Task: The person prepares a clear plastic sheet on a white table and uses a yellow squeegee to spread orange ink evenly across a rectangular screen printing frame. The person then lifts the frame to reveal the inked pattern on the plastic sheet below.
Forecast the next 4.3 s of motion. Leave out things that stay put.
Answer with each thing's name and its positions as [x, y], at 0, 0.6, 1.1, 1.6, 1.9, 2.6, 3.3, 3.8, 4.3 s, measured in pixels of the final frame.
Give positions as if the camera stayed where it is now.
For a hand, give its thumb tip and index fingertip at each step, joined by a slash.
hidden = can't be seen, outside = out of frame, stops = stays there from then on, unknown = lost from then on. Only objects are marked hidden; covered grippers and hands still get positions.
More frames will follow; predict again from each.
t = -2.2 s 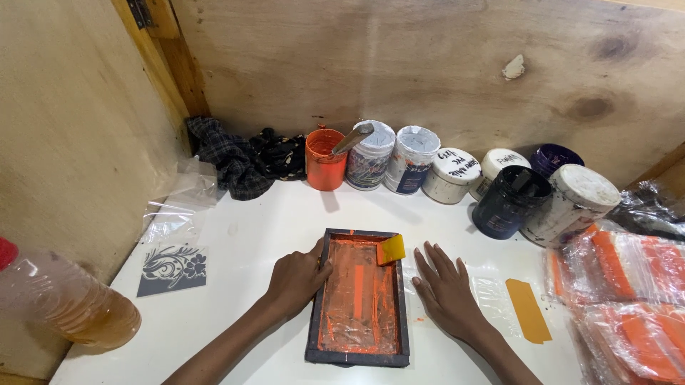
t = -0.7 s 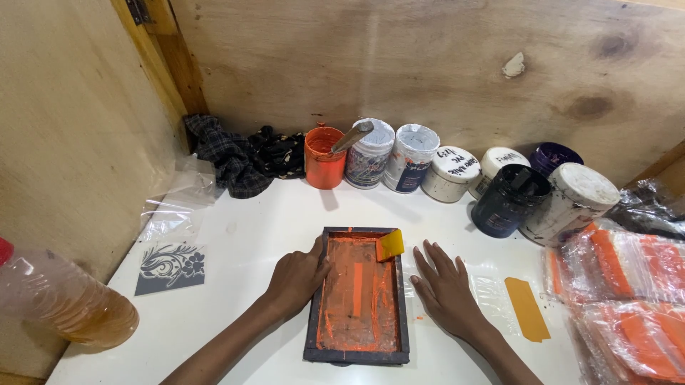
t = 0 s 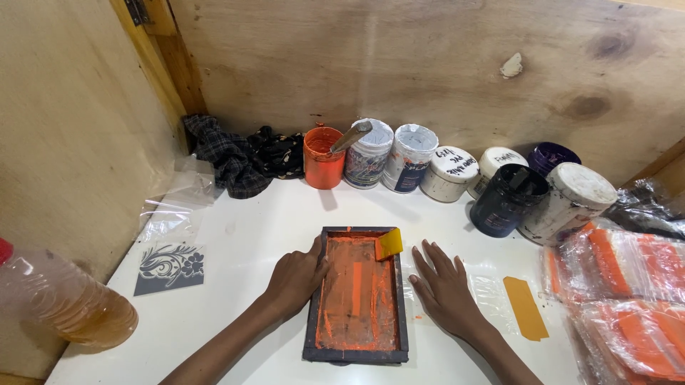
rectangular screen printing frame: [356, 295] [356, 295] [357, 294] [357, 295] [357, 295] [355, 297] [310, 251] [289, 238] [306, 254]
left hand: [326, 260]/[322, 246] [326, 261]/[323, 242] [325, 260]/[325, 243] [324, 259]/[323, 240] [325, 259]/[323, 240] [325, 258]/[325, 248] [280, 216]/[282, 207] [251, 207]/[251, 192] [271, 217]/[274, 201]
right hand: [413, 279]/[413, 249] [414, 279]/[413, 249] [413, 279]/[412, 249] [414, 279]/[413, 249] [413, 279]/[412, 249] [413, 280]/[413, 249] [413, 277]/[413, 249] [388, 308]/[371, 289] [387, 312]/[365, 286]

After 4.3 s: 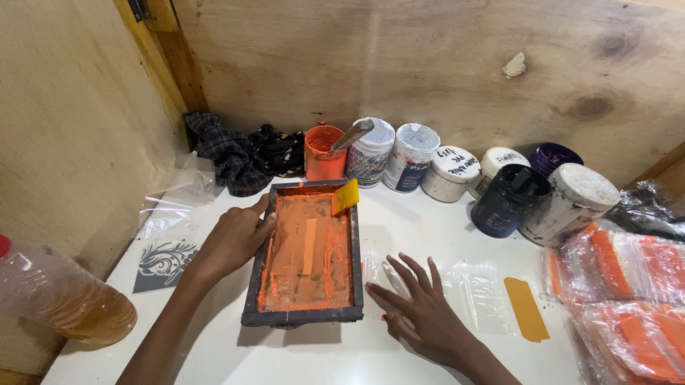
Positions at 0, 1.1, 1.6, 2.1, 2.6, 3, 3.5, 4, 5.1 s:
rectangular screen printing frame: [307, 253] [380, 299] [397, 300] [405, 291] [398, 297] [397, 298] [350, 286] [341, 294] [346, 297]
left hand: [273, 216]/[275, 200] [346, 259]/[348, 233] [341, 271]/[356, 256] [331, 262]/[342, 253] [326, 262]/[345, 251] [323, 261]/[340, 249] [316, 258]/[317, 231] [309, 263]/[306, 256] [316, 263]/[312, 255]
right hand: [389, 312]/[366, 286] [418, 294]/[415, 271] [433, 296]/[433, 277] [442, 288]/[439, 270] [433, 295]/[434, 275] [430, 296]/[432, 276] [385, 285]/[388, 262] [376, 292]/[380, 270] [382, 296]/[387, 280]

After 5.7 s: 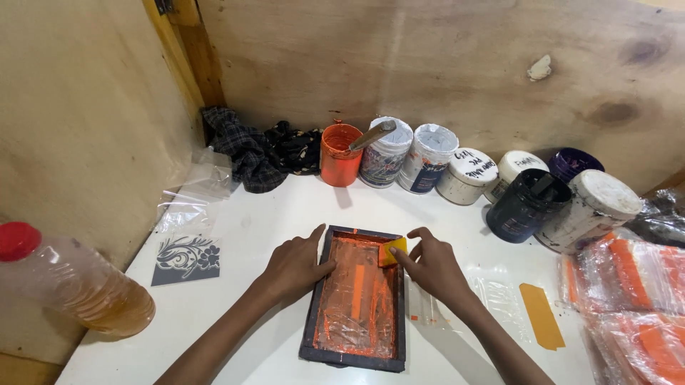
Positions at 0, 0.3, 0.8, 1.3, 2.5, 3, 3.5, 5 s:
yellow squeegee: [393, 251] [387, 248] [358, 234] [354, 238] [345, 319] [368, 284] [391, 257] [391, 257]
left hand: [340, 261]/[319, 229] [334, 264]/[324, 229] [327, 266]/[323, 229] [327, 264]/[324, 227] [330, 268]/[325, 226] [331, 268]/[326, 226] [330, 266]/[326, 226] [311, 281]/[321, 246]
right hand: [397, 252]/[409, 239] [393, 249]/[397, 235] [364, 241]/[365, 234] [366, 246]/[363, 242] [365, 327]/[358, 321] [388, 280]/[386, 273] [410, 250]/[414, 239] [402, 284]/[402, 248]

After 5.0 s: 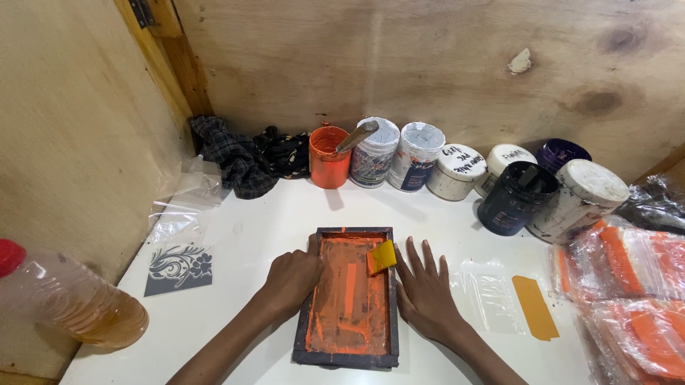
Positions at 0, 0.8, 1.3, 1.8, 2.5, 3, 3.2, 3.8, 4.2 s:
rectangular screen printing frame: [350, 296] [336, 282] [295, 257] [302, 276] [279, 259] [278, 257] [279, 258] [321, 265] [373, 298]
left hand: [305, 283]/[313, 247] [301, 260]/[299, 226] [258, 221]/[252, 201] [270, 235]/[271, 211] [240, 218]/[233, 199] [239, 218]/[232, 198] [239, 218]/[234, 198] [281, 226]/[280, 211] [334, 262]/[326, 227]
right hand: [394, 281]/[393, 246] [393, 281]/[393, 246] [397, 279]/[394, 247] [406, 271]/[401, 250] [389, 300]/[373, 287] [357, 341]/[335, 318] [353, 339]/[335, 309] [397, 287]/[389, 252] [414, 299]/[414, 270]

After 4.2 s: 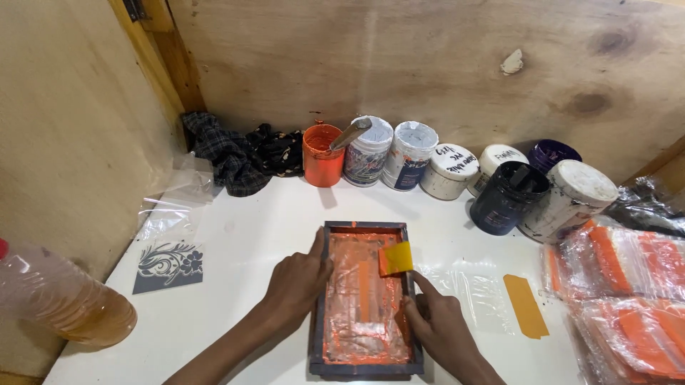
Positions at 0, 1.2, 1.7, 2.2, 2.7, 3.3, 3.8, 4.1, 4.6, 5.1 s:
rectangular screen printing frame: [366, 297] [382, 299] [385, 298] [388, 300] [388, 301] [393, 301] [393, 301] [402, 290] [403, 290] [379, 296]
left hand: [327, 261]/[320, 226] [332, 261]/[340, 248] [332, 263]/[344, 247] [332, 266]/[347, 250] [333, 266]/[348, 250] [329, 267]/[349, 252] [330, 267]/[349, 252] [329, 265]/[343, 246] [330, 264]/[343, 250] [336, 259]/[339, 245]
right hand: [407, 298]/[407, 270] [420, 299]/[416, 291] [422, 299]/[420, 293] [423, 301]/[423, 295] [424, 302]/[423, 296] [428, 301]/[426, 294] [428, 301]/[427, 296] [441, 293]/[441, 283] [440, 292]/[441, 279] [416, 296]/[412, 292]

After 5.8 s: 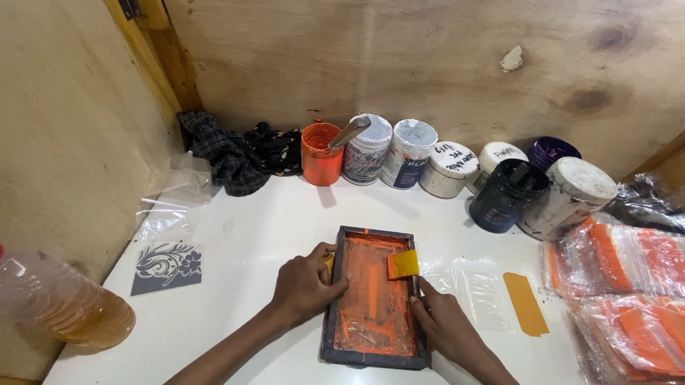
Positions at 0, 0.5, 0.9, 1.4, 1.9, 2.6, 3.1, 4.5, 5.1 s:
yellow squeegee: [402, 265] [402, 265] [394, 267] [393, 261] [397, 250] [378, 258] [369, 303] [368, 302] [378, 269]
left hand: [345, 279]/[338, 252] [345, 281]/[341, 246] [340, 279]/[347, 261] [344, 270]/[354, 245] [354, 271]/[365, 259] [348, 276]/[358, 267] [345, 281]/[350, 274] stops
right hand: [412, 297]/[407, 295] [413, 290]/[416, 261] [400, 278]/[396, 247] [399, 269]/[407, 240] [385, 250]/[393, 238] [397, 270]/[391, 264] [393, 321]/[386, 302] [385, 307]/[383, 290] [385, 272]/[391, 255]

